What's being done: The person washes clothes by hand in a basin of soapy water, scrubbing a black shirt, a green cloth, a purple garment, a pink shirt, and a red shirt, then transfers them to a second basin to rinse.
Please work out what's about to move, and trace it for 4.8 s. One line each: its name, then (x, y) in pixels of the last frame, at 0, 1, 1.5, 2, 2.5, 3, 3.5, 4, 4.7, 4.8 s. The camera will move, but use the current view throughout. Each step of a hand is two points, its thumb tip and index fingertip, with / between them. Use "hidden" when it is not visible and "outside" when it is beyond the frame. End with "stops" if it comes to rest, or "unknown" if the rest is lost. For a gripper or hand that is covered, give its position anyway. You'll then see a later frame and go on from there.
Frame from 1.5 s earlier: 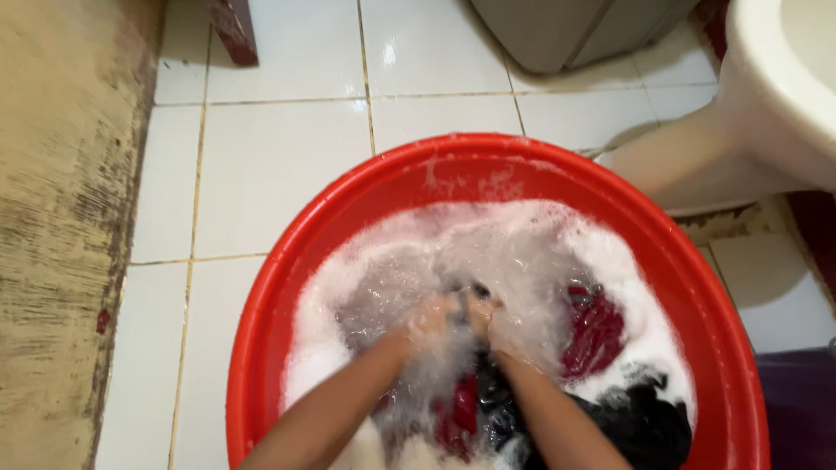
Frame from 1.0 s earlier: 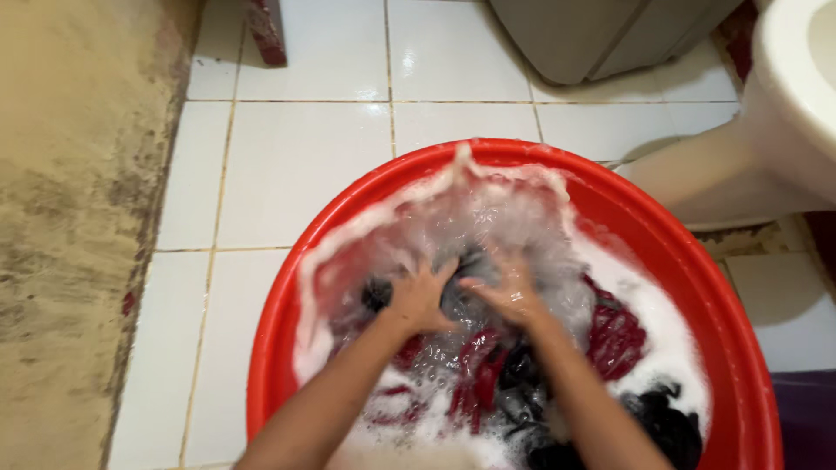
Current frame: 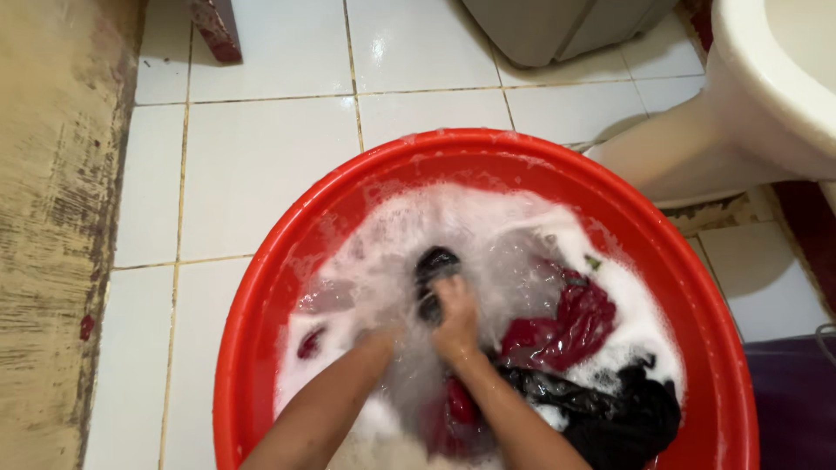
black shirt: (435, 281) (456, 277) (445, 250) (521, 210) (537, 277) (530, 260) (502, 336) (722, 280) outside outside
dark red shirt: (568, 326) (568, 326) (568, 326) (568, 326) (568, 326) (568, 326) (568, 326) (568, 326) (613, 324) (580, 310)
left hand: (435, 345)/(430, 313) (429, 297)/(405, 283) (450, 289)/(434, 221) (528, 191)/(521, 148) (471, 308)/(503, 288) (519, 246)/(526, 231) (549, 418)/(559, 415) (725, 260)/(726, 216) (646, 317)/(652, 293) (569, 323)/(591, 291)
right hand: (429, 302)/(434, 285) (480, 307)/(479, 273) (459, 242)/(466, 223) (511, 253)/(470, 246) (624, 251)/(567, 219) (577, 205)/(548, 209) (489, 311)/(493, 305) (817, 267)/(770, 246) (596, 290)/(607, 276) (572, 292)/(595, 276)

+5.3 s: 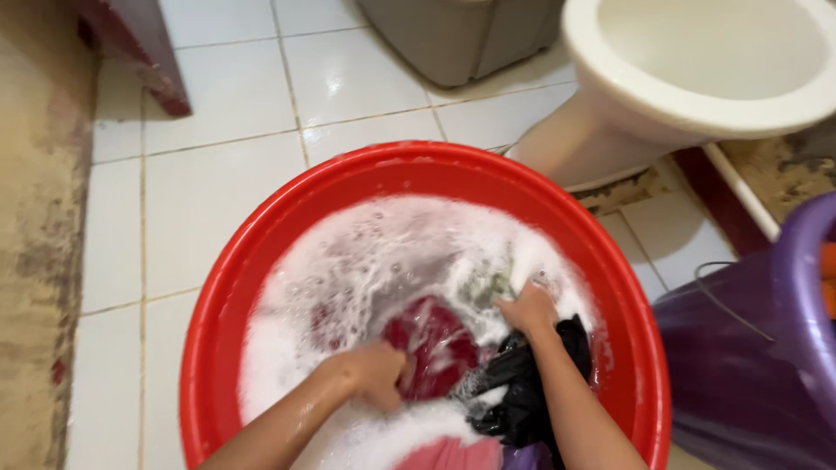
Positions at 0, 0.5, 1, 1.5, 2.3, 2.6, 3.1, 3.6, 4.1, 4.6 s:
green cloth: (494, 285) (445, 247) (457, 257) (439, 245) (420, 246) (436, 244) (389, 263) (417, 249) (404, 255) (424, 254)
dark red shirt: (428, 347) (417, 357) (435, 416) (385, 384) stops
black garment: (525, 389) (525, 389) (525, 389) (535, 380) (449, 334) stops
left hand: (392, 395)/(396, 393) (409, 298)/(392, 287) (432, 415)/(427, 407) (391, 293)/(375, 277) (380, 262)/(396, 266) (389, 252)/(405, 257) (405, 242)/(423, 243) (400, 311)/(413, 262) (344, 256)/(386, 248) (410, 234)/(419, 231)
right hand: (499, 301)/(520, 289) (455, 223)/(448, 205) (494, 235)/(499, 220) (516, 328)/(521, 326) (452, 309)/(451, 295) (428, 293)/(422, 268) (389, 249)/(402, 230) (449, 295)/(451, 275) (414, 258)/(408, 235) (421, 221)/(424, 214)

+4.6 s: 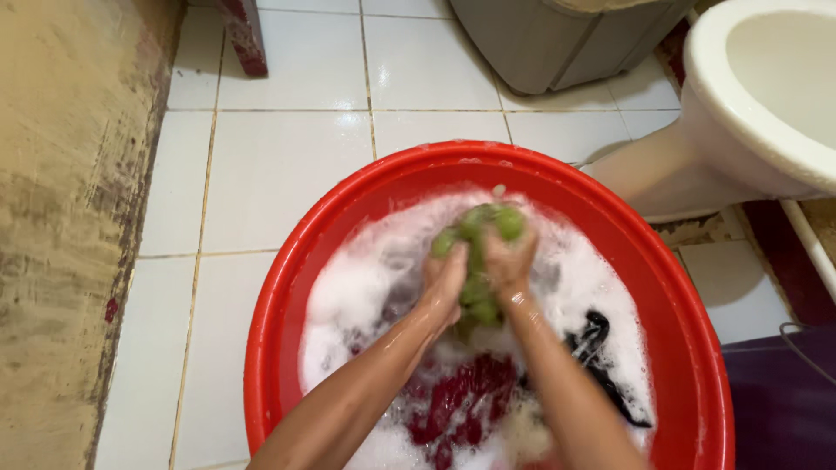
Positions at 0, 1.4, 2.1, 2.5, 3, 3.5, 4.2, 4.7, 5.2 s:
green cloth: (477, 261) (451, 249) (455, 262) (448, 286) (527, 256) (522, 276) (521, 322) (738, 269) outside
left hand: (464, 237)/(468, 235) (443, 220)/(461, 225) (433, 297)/(424, 236) (437, 312)/(429, 266) (505, 278)/(495, 222) (476, 309)/(480, 251) (524, 289)/(527, 292) (663, 226)/(674, 235) outside
right hand: (482, 227)/(483, 220) (448, 233)/(460, 220) (467, 325)/(482, 252) (471, 315)/(480, 294) (598, 274)/(562, 235) (583, 247)/(554, 233) (491, 268)/(485, 283) (707, 272)/(666, 241) (615, 318)/(600, 310)

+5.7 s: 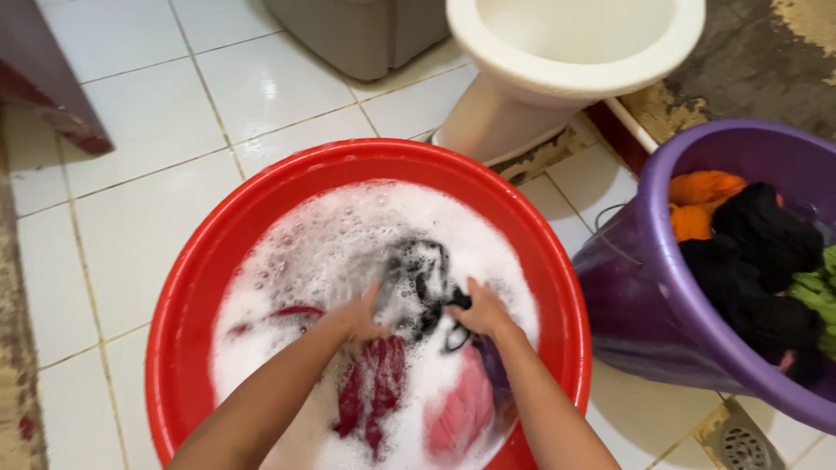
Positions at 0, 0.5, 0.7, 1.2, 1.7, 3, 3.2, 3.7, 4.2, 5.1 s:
purple garment: (492, 366) (491, 321) (486, 314) (422, 249) (375, 235) (366, 255) (366, 255) (424, 250) (413, 271) (380, 271)
black garment: (425, 290) (423, 285) (413, 275) (359, 343) (295, 423) (330, 409) (276, 340) stops
left hand: (390, 336)/(385, 277) (431, 334)/(420, 304) (453, 311)/(457, 256) (353, 368)/(361, 355) (362, 455)/(356, 450) (378, 417)/(359, 414) (372, 320)/(355, 319) (360, 297)/(345, 279) (351, 321)/(344, 311) (403, 328)/(387, 286)
right hand: (446, 311)/(473, 277) (482, 315)/(522, 299) (489, 325)/(520, 306) (449, 227)/(447, 201) (413, 210)/(423, 198) (432, 389)/(433, 387) (407, 290)/(405, 287) (432, 281)/(435, 271) (431, 276)/(437, 262) (394, 271)/(400, 254)

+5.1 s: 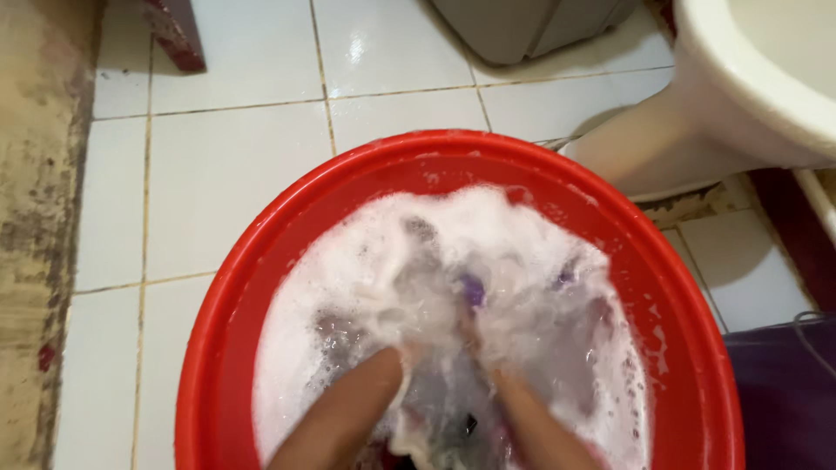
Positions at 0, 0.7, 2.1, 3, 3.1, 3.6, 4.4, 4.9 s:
purple garment: (470, 290) (460, 304) (443, 288) (450, 273) (447, 325) (454, 320) (449, 295) (443, 267)
left hand: (476, 359)/(465, 304) (458, 351)/(444, 306) (458, 337)/(458, 295) (454, 342)/(447, 294) (446, 343)/(436, 304) (465, 361)/(450, 317) (425, 334)/(420, 316) (421, 308)/(414, 240)
right hand: (480, 290)/(488, 271) (456, 303)/(462, 278) (439, 314)/(460, 279) (415, 333)/(452, 285) (438, 313)/(475, 275) (420, 326)/(450, 297) (477, 315)/(481, 299) (468, 258)/(465, 236)

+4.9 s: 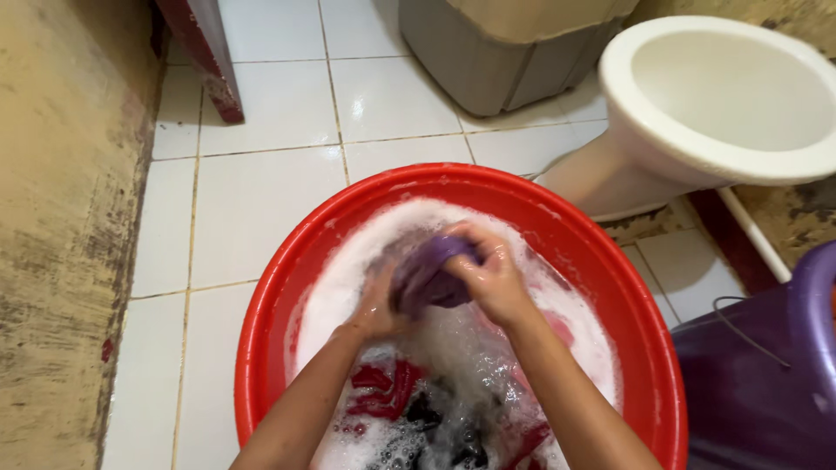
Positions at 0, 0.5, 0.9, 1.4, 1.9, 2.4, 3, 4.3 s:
purple garment: (435, 272) (496, 228) (467, 267) (460, 259) (495, 343) (635, 277) hidden hidden
pink shirt: (549, 342) (549, 342) (549, 342) (549, 342) (549, 342) (549, 342) (501, 327) (457, 323)
left hand: (418, 316)/(411, 257) (480, 202)/(485, 188) (435, 300)/(419, 266) (431, 257)/(439, 238) (525, 400)/(534, 392) (623, 278)/(633, 248) (623, 312)/(620, 301) (438, 332)/(436, 314)
right hand: (454, 262)/(451, 245) (516, 274)/(489, 264) (532, 246)/(496, 230) (495, 231)/(479, 231) (468, 319)/(469, 321) (652, 261)/(631, 250) (508, 321)/(514, 313) (447, 303)/(455, 296)

